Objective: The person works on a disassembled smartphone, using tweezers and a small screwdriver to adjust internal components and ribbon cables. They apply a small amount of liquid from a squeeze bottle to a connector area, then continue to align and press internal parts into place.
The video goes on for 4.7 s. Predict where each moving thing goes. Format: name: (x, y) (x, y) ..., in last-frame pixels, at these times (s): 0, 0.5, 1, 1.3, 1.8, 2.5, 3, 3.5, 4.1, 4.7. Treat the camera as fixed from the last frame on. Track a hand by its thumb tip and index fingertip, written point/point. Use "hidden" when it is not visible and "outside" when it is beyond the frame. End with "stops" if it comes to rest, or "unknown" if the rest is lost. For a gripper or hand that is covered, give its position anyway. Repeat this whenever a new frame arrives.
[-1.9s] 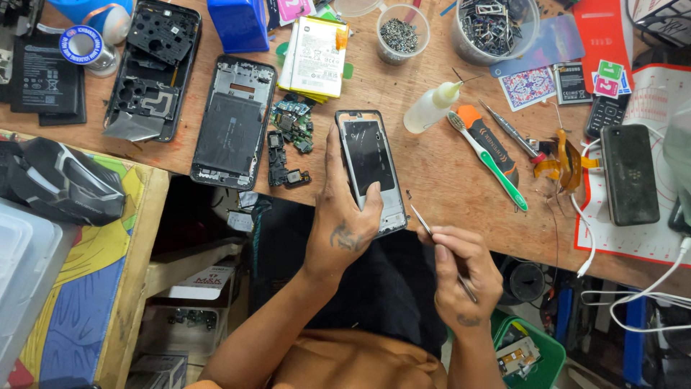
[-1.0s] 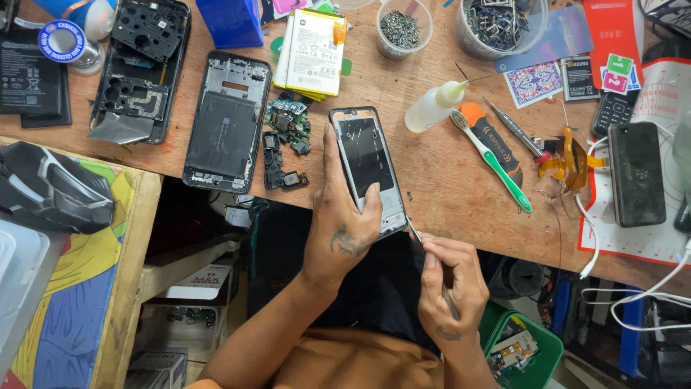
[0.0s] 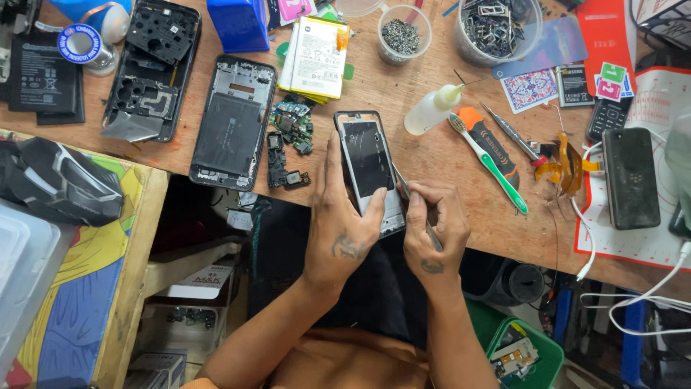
silver and black phone midframe: (369, 173) (363, 179) (363, 179) (363, 179) (363, 179) (358, 171) (366, 179) (371, 189) (373, 189) (367, 188)
metal tweezers: (417, 207) (417, 211) (414, 210) (415, 210) (414, 206) (426, 224) (416, 231) (422, 237) (425, 233) (420, 219)
left hand: (382, 188)/(334, 123) outside outside/(512, 387) outside/(509, 388) outside (387, 213)/(384, 189) (372, 255)/(341, 212) (384, 208)/(325, 142) (384, 215)/(324, 149) (378, 213)/(320, 148)
right hand: (416, 192)/(414, 186) (414, 196)/(412, 190) (413, 195)/(411, 191) (412, 194)/(407, 189) (415, 195)/(410, 187) (413, 215)/(419, 201) (403, 222)/(407, 207) (410, 225)/(413, 209) (419, 217)/(415, 206) (410, 202)/(408, 188)

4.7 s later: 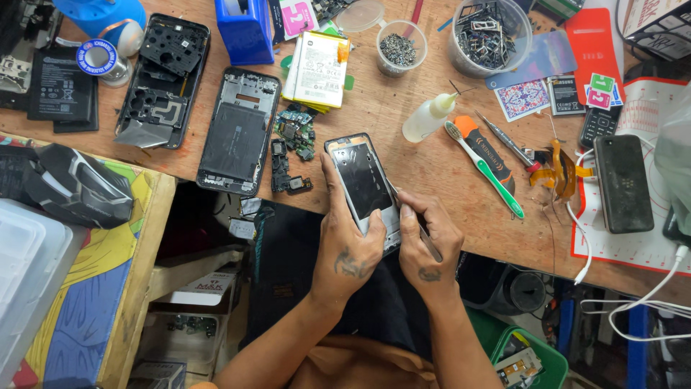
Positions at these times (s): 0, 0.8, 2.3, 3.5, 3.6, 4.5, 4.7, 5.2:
silver and black phone midframe: (364, 190) (370, 223) (363, 222) (359, 261) (356, 262) (359, 259) (362, 260) (366, 260)
metal tweezers: (416, 220) (414, 200) (417, 196) (419, 184) (413, 186) (397, 195) (405, 194) (417, 191)
left hand: (375, 215)/(319, 152) (365, 232)/(326, 173) (358, 231)/(323, 173) (349, 276)/(329, 197) (346, 278)/(327, 200) (351, 270)/(332, 196) stops
right hand: (406, 204)/(404, 190) (402, 190)/(400, 176) (403, 189)/(398, 174) (394, 198)/(394, 186) (394, 195)/(392, 185) (389, 207)/(383, 196) (390, 196)/(392, 190) (396, 200)/(402, 194)

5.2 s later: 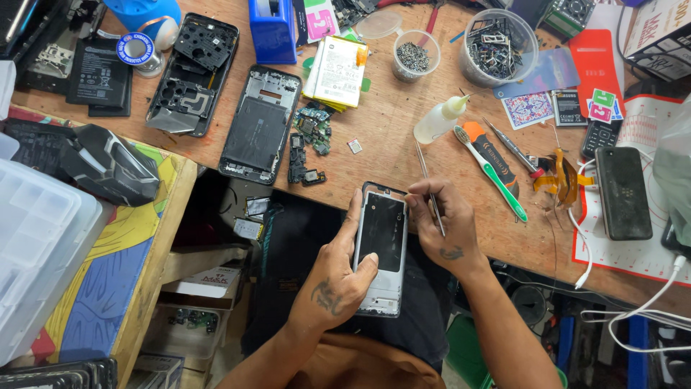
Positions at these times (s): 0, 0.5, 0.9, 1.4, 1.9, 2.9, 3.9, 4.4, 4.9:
silver and black phone midframe: (381, 250) (378, 243) (376, 242) (377, 235) (388, 249) (353, 190) (367, 202) stops
metal tweezers: (430, 189) (455, 208) (464, 198) (458, 187) (451, 189) (462, 217) (434, 228) (427, 235) (424, 233)
left hand: (372, 258)/(354, 188) (369, 251)/(350, 185) (369, 247)/(352, 188) (367, 246)/(349, 180) (375, 261)/(359, 190) (389, 207)/(379, 179) (394, 217)/(393, 184) (397, 216)/(397, 187) (405, 220)/(401, 189)
right hand: (409, 197)/(415, 191) (429, 218)/(439, 208) (442, 198)/(451, 185) (433, 195)/(438, 180) (427, 191)/(431, 182) (463, 222)/(446, 196) (437, 233)/(435, 225) (422, 246)/(424, 229) (416, 242)/(421, 227)

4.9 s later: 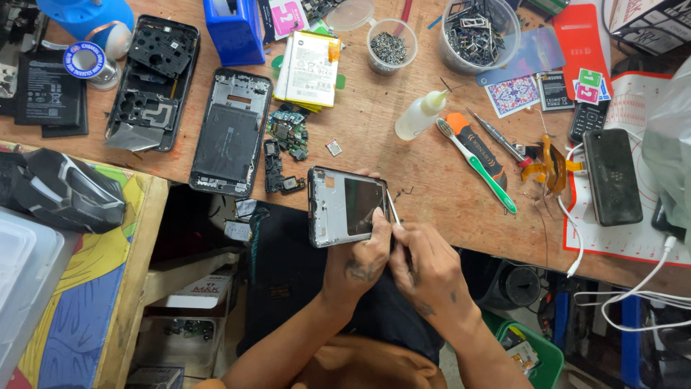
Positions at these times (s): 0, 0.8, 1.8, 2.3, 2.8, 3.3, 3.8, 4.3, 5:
silver and black phone midframe: (347, 206) (344, 209) (332, 188) (338, 166) (348, 159) (357, 160) stops
metal tweezers: (403, 234) (405, 234) (414, 232) (423, 236) (417, 244) (411, 226) (420, 252) (412, 237) (408, 238)
left hand: (384, 221)/(378, 189) (372, 217)/(370, 187) (362, 208)/(364, 192) (358, 190)/(361, 192) (363, 175)/(350, 162) (367, 176)/(359, 153) (367, 177)/(355, 160) (364, 179)/(354, 160) (362, 178)/(348, 152)
right hand: (396, 245)/(399, 229) (402, 239)/(404, 228) (414, 233)/(413, 225) (422, 235)/(419, 226) (414, 239)/(418, 236) (405, 221)/(412, 219) (414, 248)/(421, 244) (407, 231)/(412, 231) (400, 233)/(407, 231)

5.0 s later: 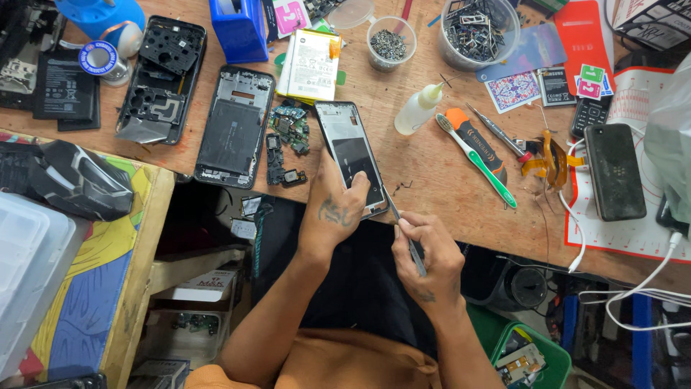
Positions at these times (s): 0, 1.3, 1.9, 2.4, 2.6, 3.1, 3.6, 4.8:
metal tweezers: (405, 230) (389, 191) (396, 219) (391, 205) (384, 183) (383, 164) (390, 184) (382, 173)
right hand: (397, 226)/(403, 224) (380, 186)/(387, 182) (392, 219)/(396, 209) (387, 207)/(389, 198) (381, 184)/(386, 176) (375, 161)/(380, 155) (383, 178)/(389, 173) (375, 169)/(383, 168)

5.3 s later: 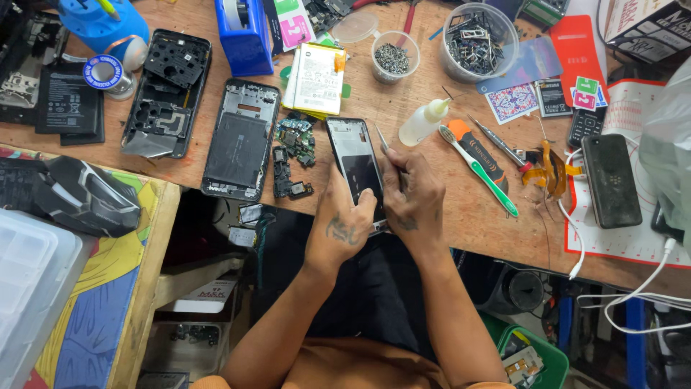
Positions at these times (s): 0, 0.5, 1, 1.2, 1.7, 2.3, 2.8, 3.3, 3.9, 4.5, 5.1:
silver and black phone midframe: (358, 176) (364, 221) (366, 244) (367, 245) (371, 262) (352, 247) (331, 213) stops
metal tweezers: (392, 160) (409, 177) (404, 189) (407, 189) (423, 189) (419, 204) (419, 236) (411, 241) stops
left hand: (368, 189)/(353, 163) (368, 243)/(365, 203) (375, 264)/(371, 241) (374, 264)/(374, 240) (369, 284)/(383, 250) (416, 251)/(362, 180) (369, 221)/(354, 171) stops
right hand: (384, 160)/(391, 154) (384, 187)/(392, 169) (384, 180)/(392, 187) (386, 179)/(394, 186) (405, 197)/(406, 195) (408, 206)/(403, 197) (426, 248)/(415, 221) (418, 247)/(406, 224) (420, 244)/(406, 222) (408, 242)/(400, 219) (414, 241)/(406, 218)

